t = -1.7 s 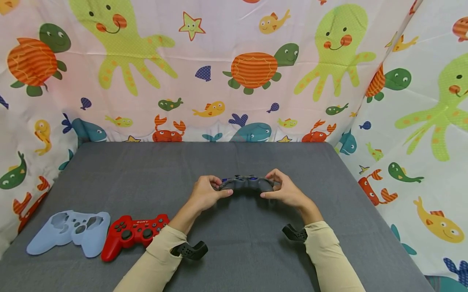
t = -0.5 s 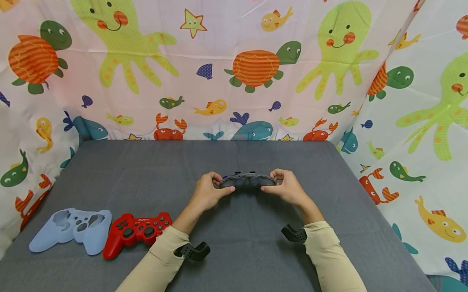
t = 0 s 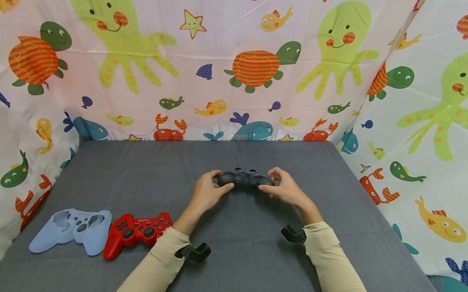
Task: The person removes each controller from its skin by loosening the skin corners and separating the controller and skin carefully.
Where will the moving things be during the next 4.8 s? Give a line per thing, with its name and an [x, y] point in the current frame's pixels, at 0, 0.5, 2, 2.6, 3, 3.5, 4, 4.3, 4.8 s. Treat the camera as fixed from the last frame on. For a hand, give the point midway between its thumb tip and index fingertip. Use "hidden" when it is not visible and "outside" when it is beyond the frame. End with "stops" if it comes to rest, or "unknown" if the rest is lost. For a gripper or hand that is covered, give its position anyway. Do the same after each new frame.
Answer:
left hand: [229, 177] [229, 180] [230, 186] [230, 186] [229, 185] [230, 186] [230, 187] stops

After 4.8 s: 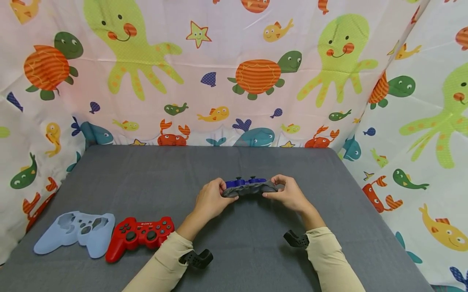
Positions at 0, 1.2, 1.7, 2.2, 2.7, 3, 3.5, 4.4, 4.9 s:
left hand: [233, 194] [231, 189] [230, 190] [231, 191] [230, 191] [235, 195] [246, 192] [233, 184] [235, 184]

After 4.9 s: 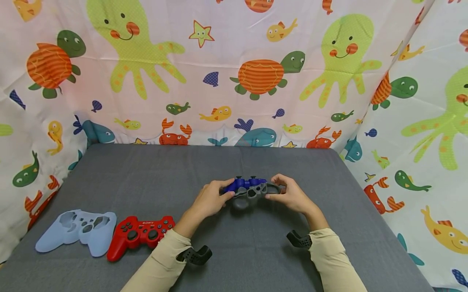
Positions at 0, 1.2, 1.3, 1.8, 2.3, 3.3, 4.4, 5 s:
blue game controller: [246, 184] [245, 186] [245, 186] [246, 186] [246, 187] [245, 186] [233, 175] [231, 180]
gray silicone controller skin: [254, 193] [256, 196] [256, 196] [256, 197] [256, 197] [259, 197] [277, 191] [280, 188]
left hand: [237, 184] [234, 185] [234, 186] [234, 186] [234, 186] [233, 185] [220, 173] [217, 180]
right hand: [269, 190] [270, 192] [270, 193] [271, 195] [271, 195] [274, 193] [287, 189] [289, 187]

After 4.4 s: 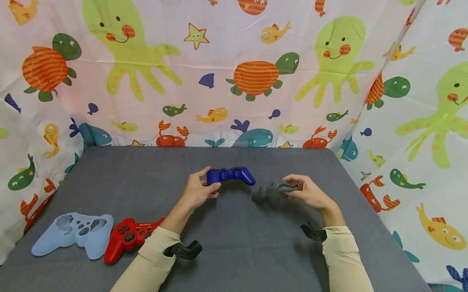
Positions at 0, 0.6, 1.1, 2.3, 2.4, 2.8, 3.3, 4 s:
blue game controller: [230, 175] [228, 181] [225, 193] [225, 205] stops
gray silicone controller skin: [273, 191] [276, 188] [277, 188] [276, 187] [275, 186] [271, 181] [259, 179] [236, 182]
left hand: [217, 174] [214, 180] [211, 193] [208, 210] [208, 210] [209, 198] [229, 186] [222, 186]
right hand: [283, 189] [286, 186] [284, 188] [283, 187] [282, 186] [280, 180] [269, 178] [252, 180]

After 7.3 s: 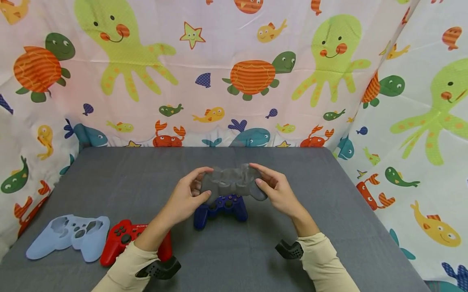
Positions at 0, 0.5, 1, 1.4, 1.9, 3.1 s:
gray silicone controller skin: [233, 182] [249, 187] [263, 192] [272, 193] [279, 194] [307, 205]
left hand: [215, 181] [230, 188] [245, 194] [252, 195] [259, 196] [290, 208]
right hand: [255, 172] [268, 179] [281, 185] [290, 187] [296, 188] [320, 200]

